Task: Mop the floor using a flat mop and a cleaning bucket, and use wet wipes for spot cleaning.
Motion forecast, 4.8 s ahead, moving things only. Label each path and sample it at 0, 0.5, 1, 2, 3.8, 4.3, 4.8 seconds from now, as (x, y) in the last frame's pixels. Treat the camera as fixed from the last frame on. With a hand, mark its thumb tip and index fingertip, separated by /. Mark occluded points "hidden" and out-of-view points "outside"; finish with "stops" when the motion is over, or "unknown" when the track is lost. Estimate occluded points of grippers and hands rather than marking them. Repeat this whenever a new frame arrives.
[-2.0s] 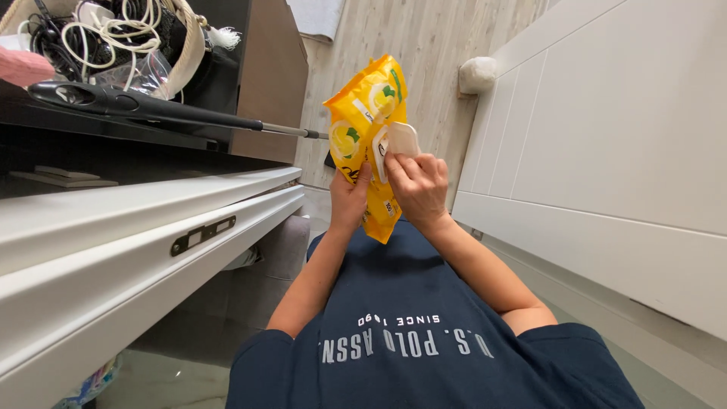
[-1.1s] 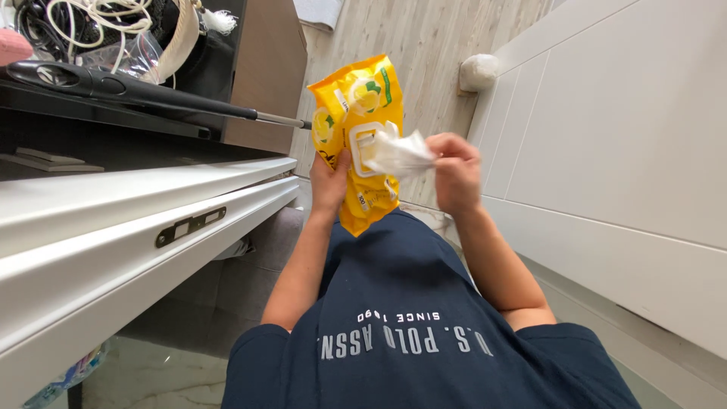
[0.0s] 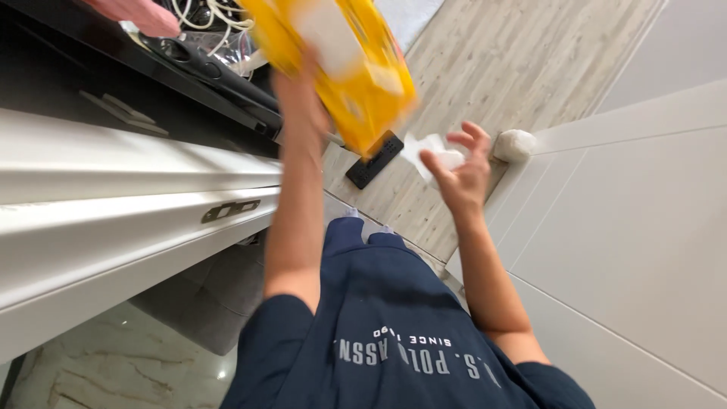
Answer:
white wet wipe: (432, 156) (443, 216) (436, 243) (442, 302) (421, 209) (399, 201) (399, 150)
flat mop with black head and metal pole: (336, 140) (336, 140) (354, 139) (438, 183) hidden hidden (366, 157)
left hand: (311, 53)/(308, 47) (296, 103)/(276, 104) (292, 96)/(276, 106) (358, 148)/(359, 162) unknown
right hand: (416, 158)/(459, 125) (456, 195)/(453, 192) (459, 223)/(452, 221) (467, 315)/(455, 302) (422, 212)/(428, 210) (396, 204)/(398, 199) (393, 158)/(394, 154)

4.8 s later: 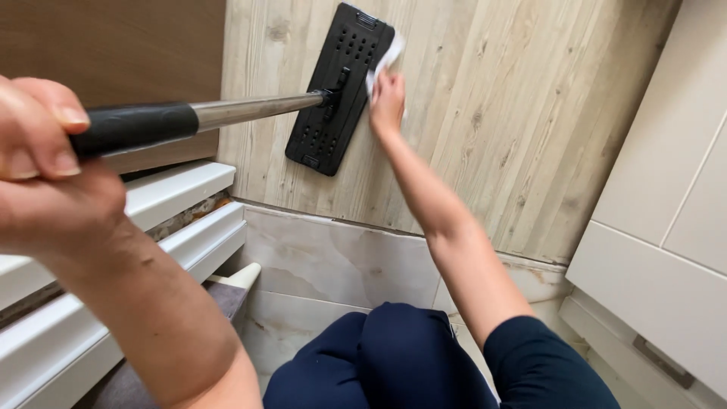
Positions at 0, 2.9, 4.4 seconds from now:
white wet wipe: (386, 59) (408, 211) hidden
flat mop with black head and metal pole: (204, 116) (344, 27) hidden
left hand: outside/(9, 232) outside unknown
right hand: (377, 82)/(377, 73) (428, 216)/(428, 206) unknown

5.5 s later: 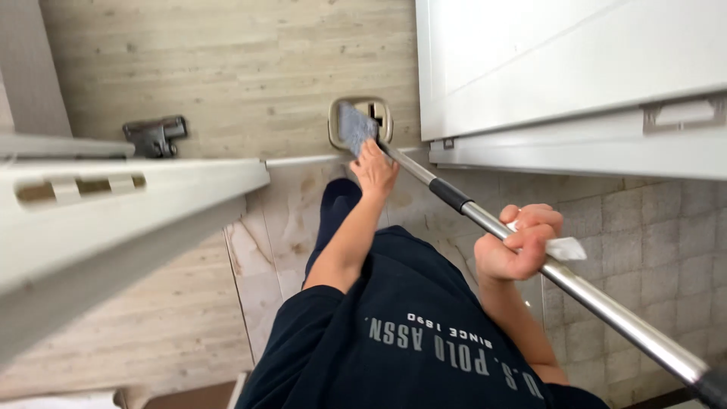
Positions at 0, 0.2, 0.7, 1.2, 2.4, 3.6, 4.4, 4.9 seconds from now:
white wet wipe: (560, 248) (521, 182) (385, 100) (457, 84) (471, 83) (420, 93) (521, 71) (485, 64)
flat mop with black head and metal pole: (450, 195) (433, 163) (400, 120) (415, 108) (405, 95) (411, 108) (440, 101) (431, 94)
left hand: (399, 161)/(364, 137) (396, 151)/(368, 124) (397, 159)/(370, 123) (408, 135)/(394, 97) (405, 142)/(393, 103) (409, 148)/(393, 109) (431, 125)/(435, 106) (422, 118)/(426, 97)
right hand: (539, 233)/(523, 247) (503, 166)/(492, 187) (371, 109)/(376, 110) (423, 100)/(426, 97) (442, 103)/(442, 94) (413, 104)/(415, 103) (491, 87)/(490, 76) (465, 71)/(462, 64)

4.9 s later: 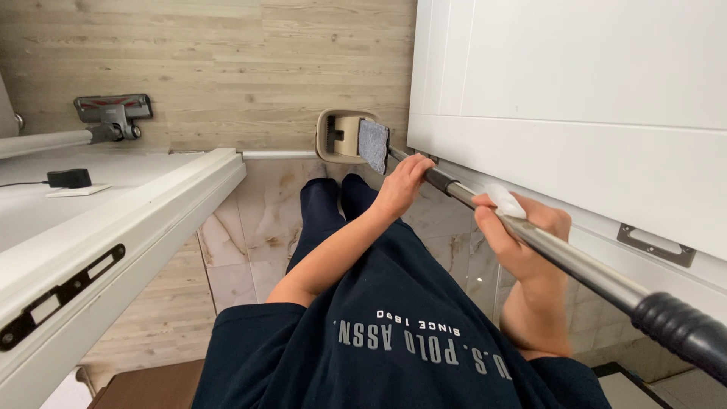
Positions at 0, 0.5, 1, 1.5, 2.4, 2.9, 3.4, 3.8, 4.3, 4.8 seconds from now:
white wet wipe: (505, 202) (419, 148) (552, 221) (510, 187) (524, 223) (515, 193) (520, 190) (497, 197) (545, 219) (554, 254)
flat mop with black head and metal pole: (441, 180) (408, 153) (472, 199) (454, 180) (445, 194) (442, 174) (446, 172) (433, 177) (455, 190) (458, 202)
left hand: (424, 176)/(432, 161) (400, 172)/(397, 143) (468, 208)/(471, 185) (450, 189)/(453, 166) (432, 195)/(438, 169) (419, 174)/(427, 159) (427, 174)/(430, 158) (422, 181)/(423, 161) (426, 183)/(441, 167) (364, 154)/(348, 130)
right hand: (484, 203)/(482, 192) (409, 161)/(409, 156) (525, 214)/(514, 216) (491, 191)/(487, 189) (501, 220)/(495, 217) (480, 192)/(476, 194) (492, 190)/(486, 189) (475, 193)/(473, 197) (522, 213)/(514, 220) (527, 247)/(520, 243)

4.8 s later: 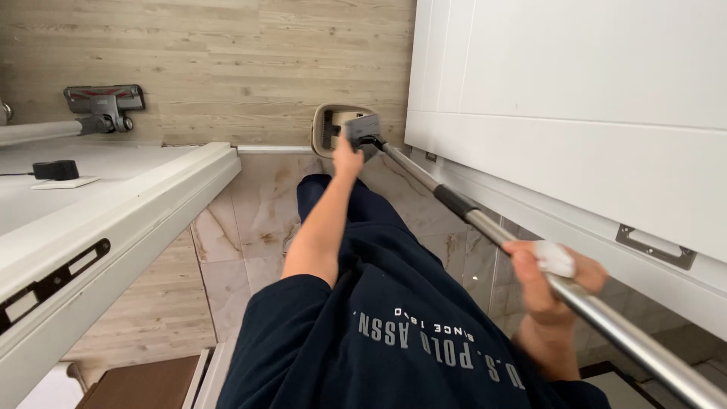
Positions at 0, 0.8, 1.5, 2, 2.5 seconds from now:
white wet wipe: (553, 258) (458, 247) (569, 406) (659, 397) outside
flat mop with black head and metal pole: (454, 202) (411, 221) (534, 375) (642, 361) outside
left hand: (360, 152)/(343, 128) (340, 207)/(337, 178) (510, 356)/(521, 357) (637, 350)/(649, 354) outside
right hand: (525, 250)/(518, 246) (436, 252)/(435, 244) (554, 401)/(553, 392) (678, 404)/(675, 392) outside

